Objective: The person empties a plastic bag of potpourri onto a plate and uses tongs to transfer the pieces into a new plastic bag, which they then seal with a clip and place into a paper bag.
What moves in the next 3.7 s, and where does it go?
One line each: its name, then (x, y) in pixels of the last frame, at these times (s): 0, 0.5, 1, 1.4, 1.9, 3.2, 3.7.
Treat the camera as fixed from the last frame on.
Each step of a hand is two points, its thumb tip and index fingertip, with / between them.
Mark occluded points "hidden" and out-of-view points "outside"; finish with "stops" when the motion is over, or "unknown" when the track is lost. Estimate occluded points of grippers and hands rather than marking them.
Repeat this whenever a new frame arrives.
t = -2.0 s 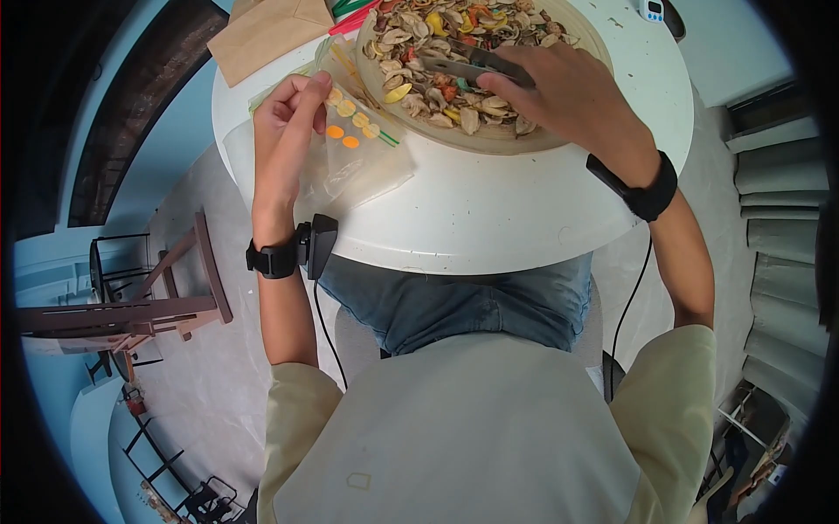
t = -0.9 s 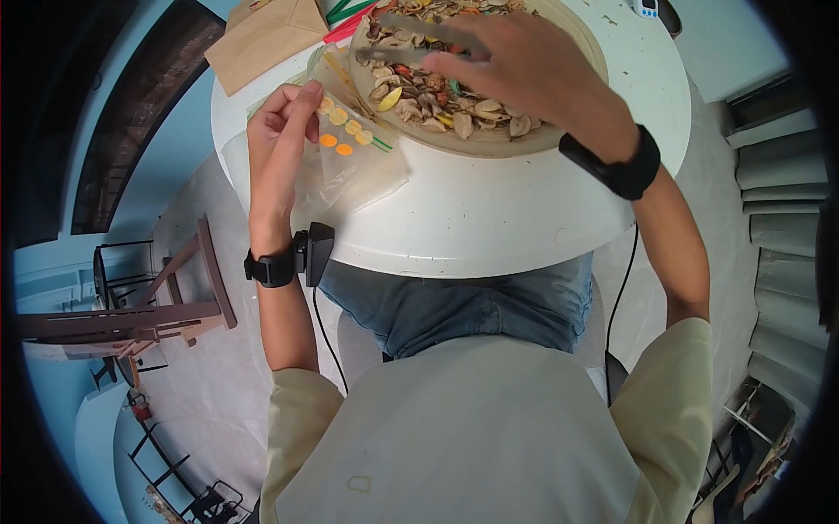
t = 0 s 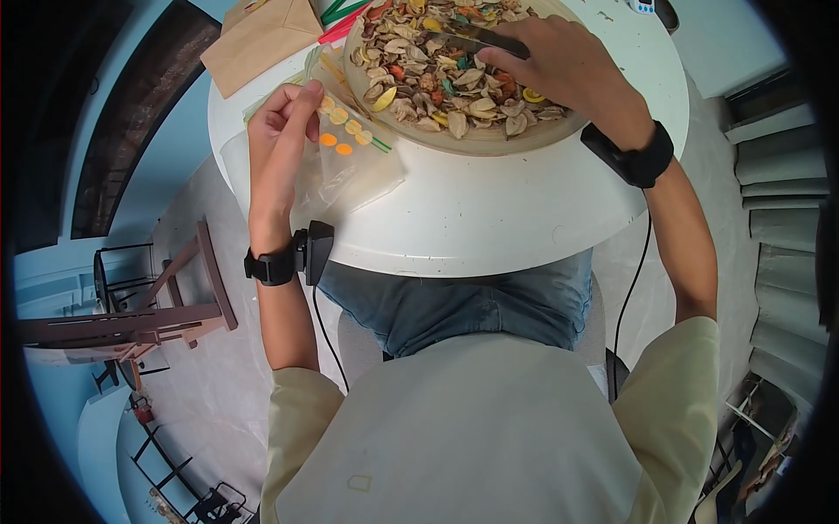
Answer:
metal tongs: (482, 38) (459, 43) (430, 18) (455, 4) (487, 36) (488, 33) (472, 32)
right hand: (483, 63)/(503, 34) (459, 79)/(476, 56) (434, 61)/(449, 33) (428, 33)/(447, 12) (495, 56)/(510, 28) (483, 57)/(497, 17) (466, 74)/(472, 30)

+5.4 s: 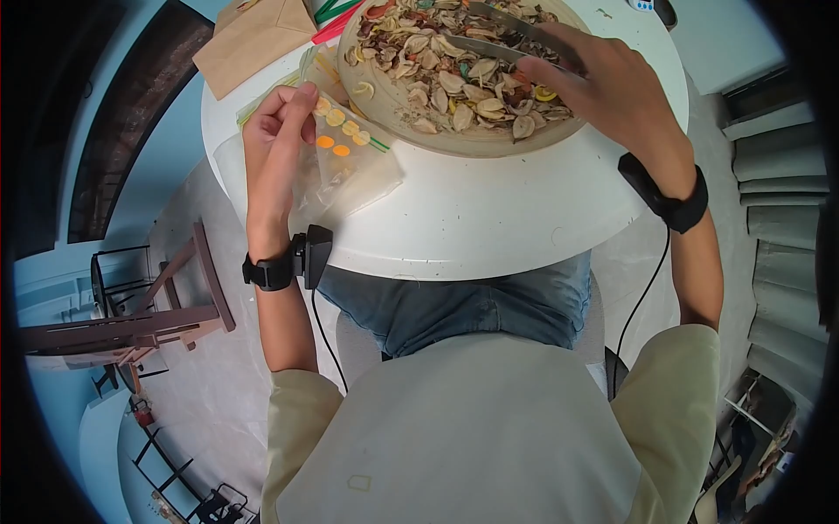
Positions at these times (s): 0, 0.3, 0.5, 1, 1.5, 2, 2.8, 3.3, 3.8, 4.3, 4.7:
metal tongs: (514, 39) (521, 60) (516, 52) (458, 55) (465, 39) (540, 65) (493, 60) (426, 80) (433, 23) (463, 23) (420, 8)
right hand: (526, 69)/(543, 30) (531, 77)/(547, 51) (527, 69)/(540, 45) (465, 77)/(474, 41) (474, 66)/(491, 20) (550, 91)/(568, 70) (502, 80)/(515, 51) (439, 100)/(448, 67) (430, 57)/(445, 28) (439, 46)/(450, 21) (381, 42)/(395, 19)

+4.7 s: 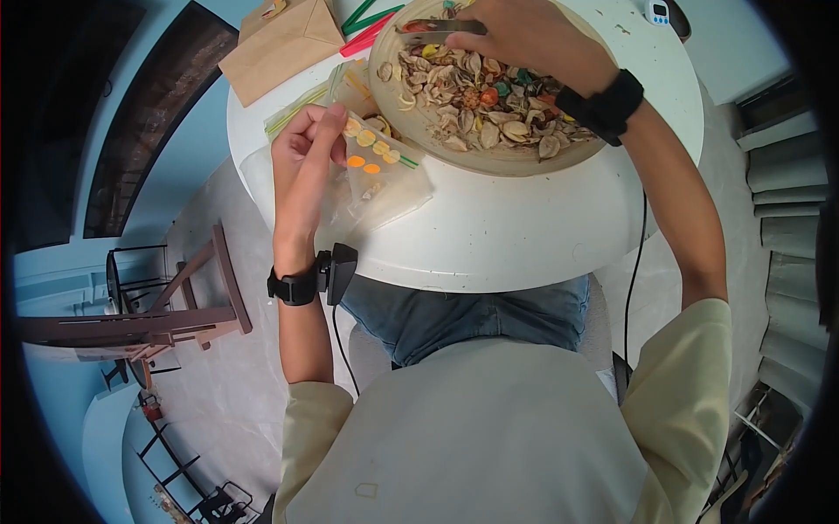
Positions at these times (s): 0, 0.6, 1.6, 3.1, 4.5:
metal tongs: (448, 29) (468, 41) (574, 85) (449, 104) (528, 101)
right hand: (412, 61)/(424, 38) (467, 86)/(472, 64) (588, 109)/(607, 83) (462, 119)/(476, 93) (535, 122)/(546, 91)

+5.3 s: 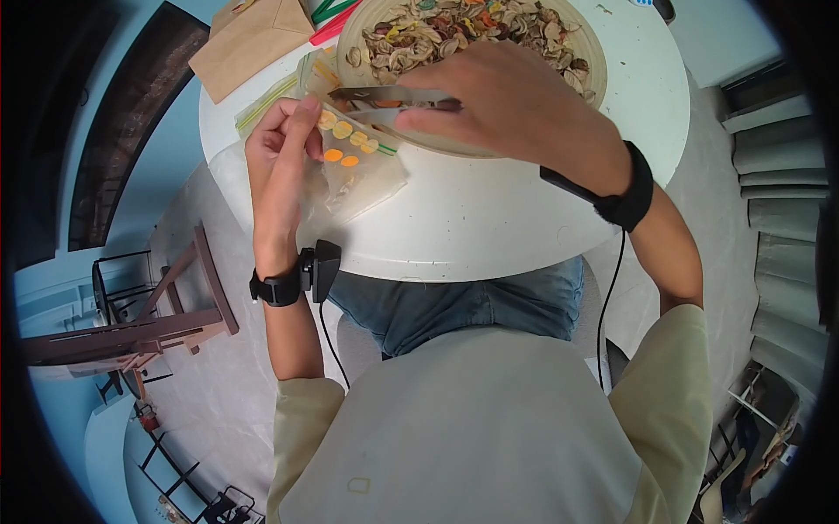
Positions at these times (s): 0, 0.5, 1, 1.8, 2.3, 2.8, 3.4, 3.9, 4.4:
metal tongs: (400, 103) (456, 86) (454, 81) (465, 66) (389, 104) (433, 84) (458, 76) (439, 78) (422, 81)
clear zip bag with lemon print: (343, 159) (343, 160) (346, 159) (345, 159) (340, 160) (338, 162) (315, 155) (284, 155) (277, 161)
left hand: (314, 98)/(318, 126) (314, 99)/(318, 127) (316, 101)/(321, 127) (317, 100)/(323, 127) (302, 103)/(314, 126) (304, 104)/(312, 128) (252, 111)/(270, 123) (193, 125)/(215, 122) (172, 144)/(200, 131)
right hand: (412, 121)/(423, 79) (470, 114)/(484, 71) (469, 107)/(488, 73) (474, 83)/(495, 64) (400, 133)/(404, 85) (447, 107)/(465, 63) (469, 106)/(482, 52) (449, 111)/(461, 59) (413, 114)/(440, 84)

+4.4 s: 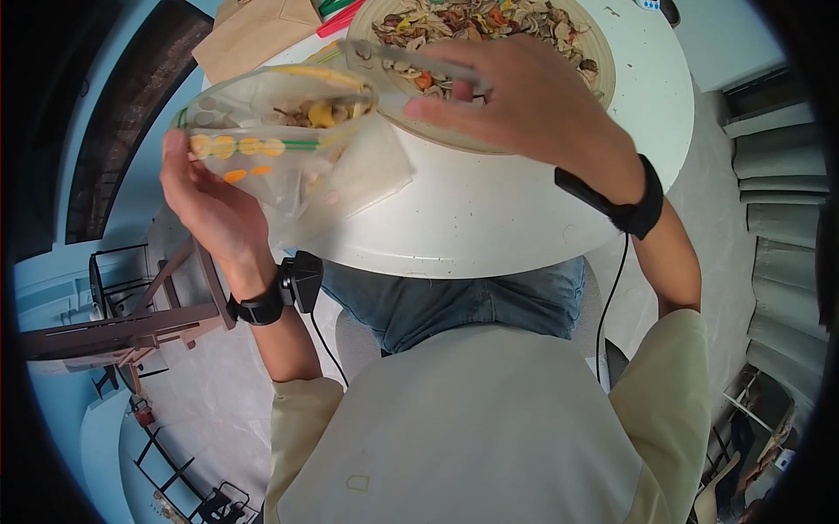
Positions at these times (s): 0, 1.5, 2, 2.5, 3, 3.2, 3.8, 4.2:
metal tongs: (425, 76) (415, 34) (519, 29) (511, 42) (507, 49) (511, 55) (513, 58) (519, 46)
clear zip bag with lemon print: (275, 155) (298, 136) (283, 135) (247, 140) (320, 137) (319, 131) (327, 138) (297, 126)
left hand: (169, 135)/(198, 123) (249, 88)/(263, 108) (223, 92)/(238, 111) (157, 125)/(173, 147) (290, 83)/(289, 113) (300, 77)/(298, 106) (327, 91)/(322, 113) (267, 87)/(272, 107)
right hand: (415, 108)/(444, 79) (411, 29)/outside (515, 53)/(538, 20) (518, 65)/(537, 26) (513, 76)/(533, 36) (523, 79)/(545, 48) (519, 76)/(537, 48) (521, 71)/(535, 38)

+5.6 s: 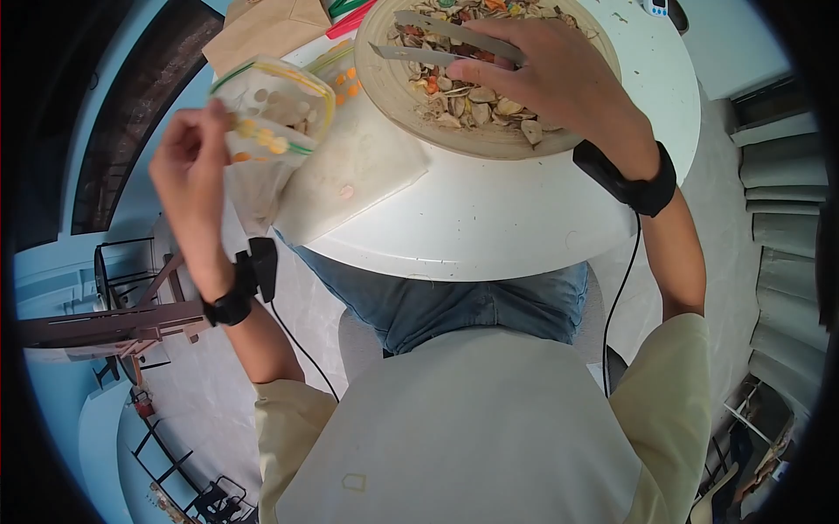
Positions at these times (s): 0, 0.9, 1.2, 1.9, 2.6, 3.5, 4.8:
metal tongs: (448, 43) (550, 10) (541, 21) (557, 52) (539, 44) (424, 43) (455, 36)
clear zip bag with lemon print: (267, 141) (322, 126) stops
left hand: (215, 102)/(220, 125) (299, 70)/(298, 100) (292, 74)/(294, 102) (295, 73)/(298, 103) (300, 78)/(302, 101) (287, 80)/(294, 104) (299, 77)/(304, 107)
right hand: (453, 79)/(477, 29) (537, 46)/(555, 27) (544, 33)/(562, 25) (568, 74)/(585, 52) (539, 67)/(547, 39) (438, 83)/(451, 42) (446, 79)/(450, 36)

